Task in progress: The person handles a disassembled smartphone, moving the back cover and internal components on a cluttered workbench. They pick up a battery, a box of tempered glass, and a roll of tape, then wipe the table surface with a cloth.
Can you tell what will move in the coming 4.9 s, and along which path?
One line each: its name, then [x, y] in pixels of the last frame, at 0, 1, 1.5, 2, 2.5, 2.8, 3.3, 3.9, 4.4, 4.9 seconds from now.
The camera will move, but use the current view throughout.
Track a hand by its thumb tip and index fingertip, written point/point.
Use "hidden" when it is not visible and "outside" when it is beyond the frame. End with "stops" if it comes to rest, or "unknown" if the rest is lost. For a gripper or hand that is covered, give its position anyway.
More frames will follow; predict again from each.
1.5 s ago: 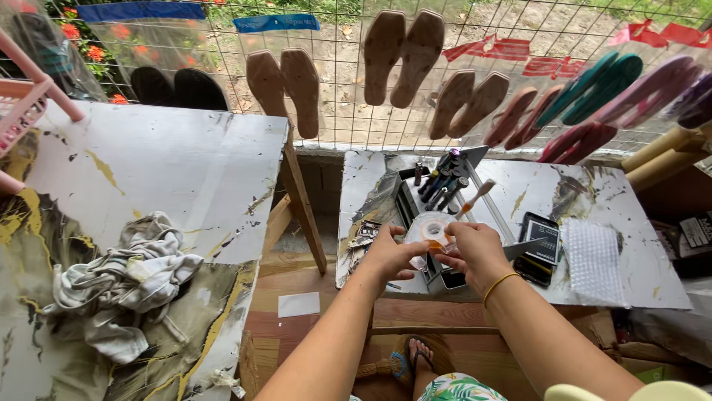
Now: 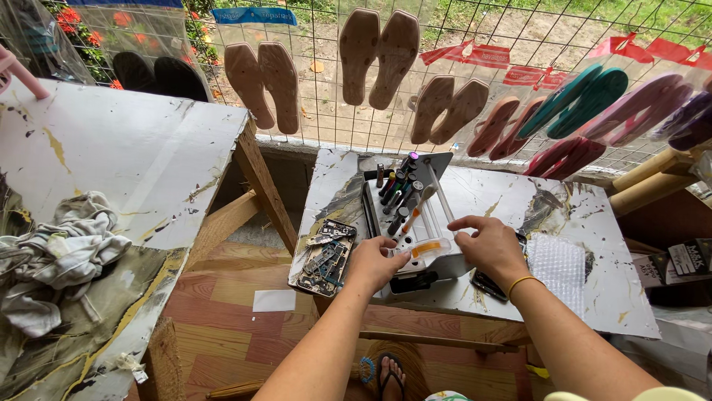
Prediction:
clear tape roll with orange core: [423, 250] hidden hidden hidden [447, 246] stops
dirty gray-white cloth: [61, 256] [61, 256] outside [294, 187] [361, 227] [348, 171] [321, 75] [313, 129] [373, 179] [390, 196]
left hand: [409, 257]/[392, 246] outside/[4, 233] outside [257, 134]/[276, 128] [341, 189]/[342, 194] [319, 119]/[332, 126] [264, 12]/[294, 7] [310, 121]/[298, 105] [371, 188]/[367, 165] [385, 217]/[394, 193]
right hand: [462, 237]/[451, 229] [84, 243]/[79, 213] outside [324, 175]/[329, 174] [416, 129]/[410, 127] [404, 148]/[399, 145] [350, 132]/[308, 136] [444, 177]/[443, 177] [456, 199]/[449, 196] [457, 195]/[449, 189]

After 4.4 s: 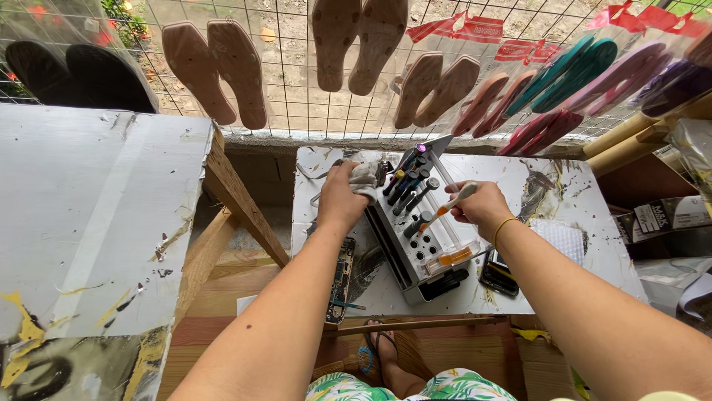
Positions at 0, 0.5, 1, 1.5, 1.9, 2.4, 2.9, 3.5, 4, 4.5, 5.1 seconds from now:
dirty gray-white cloth: [363, 178] [383, 194] [381, 209] [366, 191] [363, 85] [525, 127] [460, 179] [438, 130] [447, 127] [503, 138] [514, 252]
left hand: [365, 193]/[358, 166] [383, 223]/[389, 195] [386, 220]/[383, 200] [378, 200]/[353, 185] [375, 101]/[357, 73] [401, 98]/[399, 71] [360, 180]/[357, 160] [398, 132]/[397, 129] [403, 138]/[398, 134] [398, 114]/[397, 115] [358, 177]/[361, 160]
right hand: [455, 195]/[447, 192] [456, 191]/[446, 183] [453, 190]/[444, 184] [452, 189]/[446, 188] [495, 101]/[479, 103] [542, 105]/[550, 101] [462, 184]/[457, 175] [413, 124]/[410, 132] [414, 142]/[412, 150] [500, 128]/[497, 133] [536, 239]/[533, 235]

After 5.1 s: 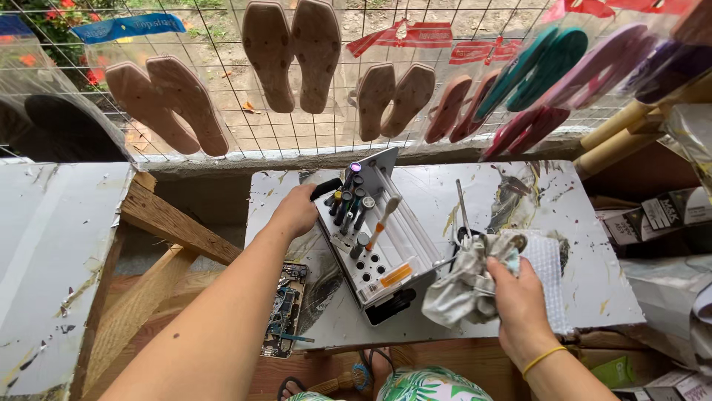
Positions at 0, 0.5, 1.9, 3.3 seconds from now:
clear tape roll with orange core: [394, 275] [394, 275] [386, 228] outside
dirty gray-white cloth: [469, 281] [474, 289] [479, 264] hidden
gray tool organizer with screwdrivers: [374, 238] [377, 230] [355, 201] outside
left hand: [308, 206]/[313, 187] [307, 207]/[316, 193] [280, 178]/[282, 167] outside
right hand: [494, 264]/[493, 258] [485, 278]/[491, 266] [410, 238]/[404, 228] outside

